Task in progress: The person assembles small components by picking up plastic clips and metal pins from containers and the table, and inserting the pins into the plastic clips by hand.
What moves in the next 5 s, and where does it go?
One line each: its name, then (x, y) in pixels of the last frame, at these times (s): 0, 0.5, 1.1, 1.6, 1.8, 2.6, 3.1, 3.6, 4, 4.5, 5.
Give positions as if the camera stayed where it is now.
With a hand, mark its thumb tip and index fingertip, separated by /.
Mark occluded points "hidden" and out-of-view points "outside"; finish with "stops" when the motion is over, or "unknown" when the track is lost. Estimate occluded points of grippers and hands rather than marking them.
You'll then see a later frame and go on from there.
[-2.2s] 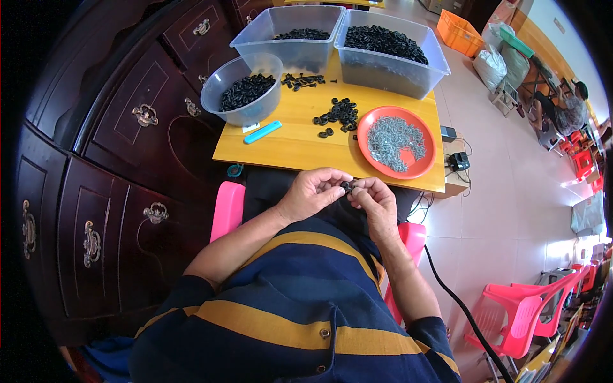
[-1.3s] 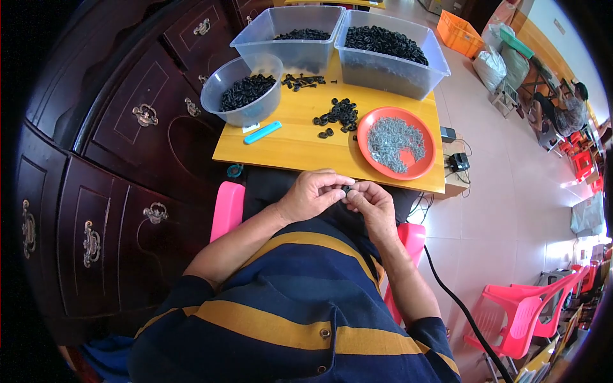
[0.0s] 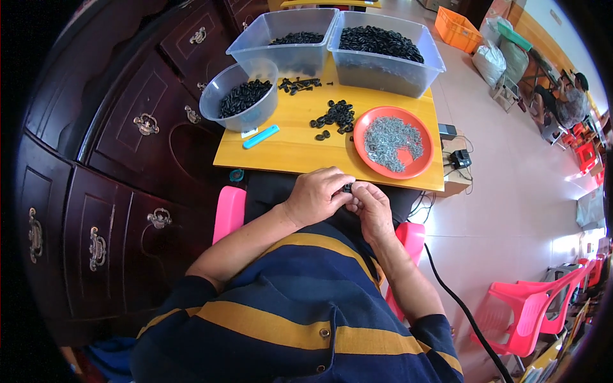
black plastic clip: (347, 189) (344, 187) (344, 186) (344, 184) (332, 187) hidden hidden hidden hidden hidden hidden
left hand: (349, 195)/(351, 180) (345, 195)/(349, 182) (346, 192)/(349, 180) (344, 190)/(347, 181) (328, 187)/(332, 183) (338, 136)/(338, 130) (339, 128)/(340, 127) (336, 127)/(338, 125) (339, 130)/(342, 127) (338, 132)/(338, 129) (342, 135)/(339, 135)
right hand: (357, 185)/(352, 188) (353, 187)/(348, 190) (353, 184)/(347, 190) (352, 184)/(347, 188) (339, 195)/(336, 195) (337, 198)/(334, 196) (330, 196)/(328, 193) (329, 192)/(328, 190) (342, 197)/(340, 193) stops

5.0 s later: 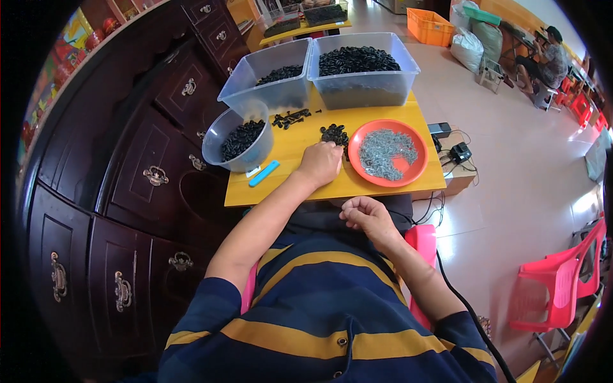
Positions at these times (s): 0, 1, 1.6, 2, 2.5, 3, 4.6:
small metal pin: hidden hidden hidden hidden hidden (370, 177) (348, 203)
left hand: (338, 158)/(335, 158) (361, 180)/(368, 172) (367, 187)/(371, 180) (369, 186)/(367, 183) (368, 184)/(368, 180) (367, 181)/(364, 178) (344, 203)/(346, 191)

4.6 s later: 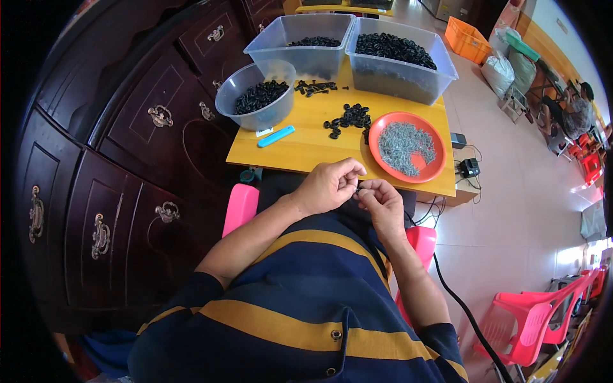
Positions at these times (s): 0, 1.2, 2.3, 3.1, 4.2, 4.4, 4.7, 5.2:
black plastic clip body: (358, 190) (359, 185) (365, 184) (368, 183) (369, 182) (367, 183) stops
black plastic clip half: hidden hidden (331, 149) (350, 172) (352, 183) (356, 188) (359, 187) (354, 181)
left hand: (355, 186)/(360, 174) (335, 159)/(338, 148) (331, 151)/(326, 146) (350, 180)/(356, 171) (348, 177)/(353, 175) (357, 190)/(363, 187) (357, 188)/(361, 188) (351, 176)/(354, 171)
right hand: (362, 192)/(362, 186) (366, 188)/(366, 183) stops

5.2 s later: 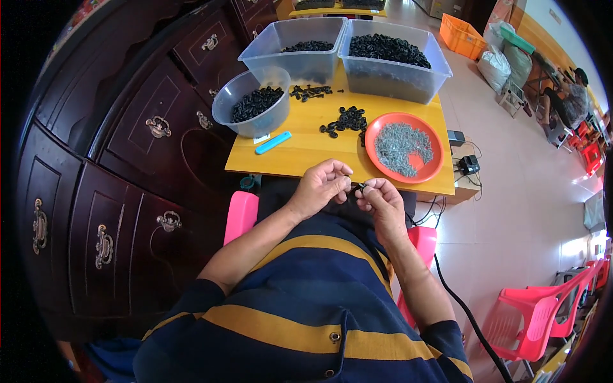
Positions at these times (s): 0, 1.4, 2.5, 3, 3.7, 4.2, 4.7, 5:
black plastic clip body: (361, 187) (356, 188) (358, 190) (356, 192) (355, 190) (348, 193) hidden hidden
left hand: (348, 180)/(351, 175) (349, 194)/(357, 181) (358, 196)/(362, 179) (358, 199)/(359, 185) (357, 197)/(358, 185) (345, 196)/(350, 193) (327, 82)/(330, 70) (378, 158)/(380, 155)
right hand: (368, 189)/(367, 185) (364, 191)/(363, 187) (367, 188)/(361, 190) (367, 188)/(361, 192) (364, 188)/(358, 192) (358, 195)/(353, 198) (353, 197)/(350, 199) (346, 204)/(343, 204)

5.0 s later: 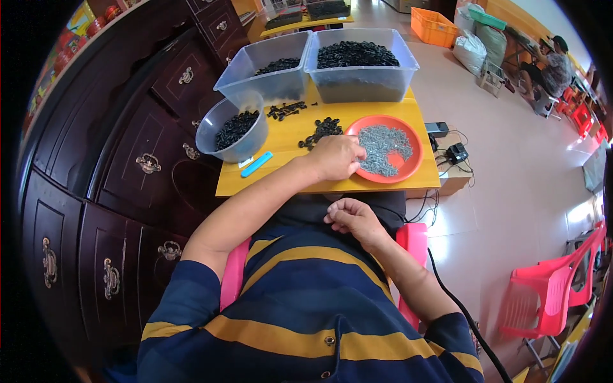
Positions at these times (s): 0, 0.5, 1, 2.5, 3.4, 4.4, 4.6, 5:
orange plate of metal pins: (384, 148) (384, 148) (384, 148) (384, 148) (384, 148) (384, 148) (382, 146) (386, 132)
small metal pin: hidden hidden hidden (367, 179) (352, 190) hidden hidden hidden
left hand: (357, 163)/(359, 160) (364, 160)/(360, 160) (364, 160)/(363, 160) (363, 177)/(365, 179) (351, 186)/(352, 192) (333, 194)/(333, 203) (329, 194)/(329, 202) (325, 194)/(327, 202)
right hand: (332, 213)/(330, 213) (329, 214)/(326, 214) (331, 214)/(328, 214) (372, 180)/(363, 183) (357, 187)/(353, 192) (385, 158)/(391, 153) (367, 178)/(370, 171) (380, 157)/(377, 151)

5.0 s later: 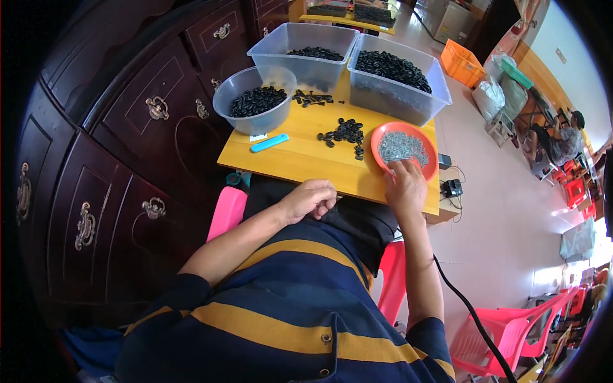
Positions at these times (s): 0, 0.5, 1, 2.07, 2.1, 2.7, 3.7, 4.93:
black plastic clip piece: (359, 157) (359, 157) hidden hidden hidden (344, 194) (347, 193) (368, 186)
small metal pin: hidden hidden hidden hidden hidden (338, 191) (345, 192) (367, 184)
left hand: (333, 192)/(333, 201) (330, 193)/(329, 201) (329, 192)/(328, 199) (334, 195)/(333, 203) (335, 196)/(334, 204) (335, 184)/(336, 190) (343, 189)/(344, 190) (349, 172)/(346, 169)
right hand: (393, 173)/(393, 167) (361, 163)/(365, 161) (358, 165)/(363, 163) (343, 201)/(342, 194) (343, 202)/(341, 195) (348, 195)/(347, 190) (351, 194)/(350, 190) (373, 186)/(372, 184)

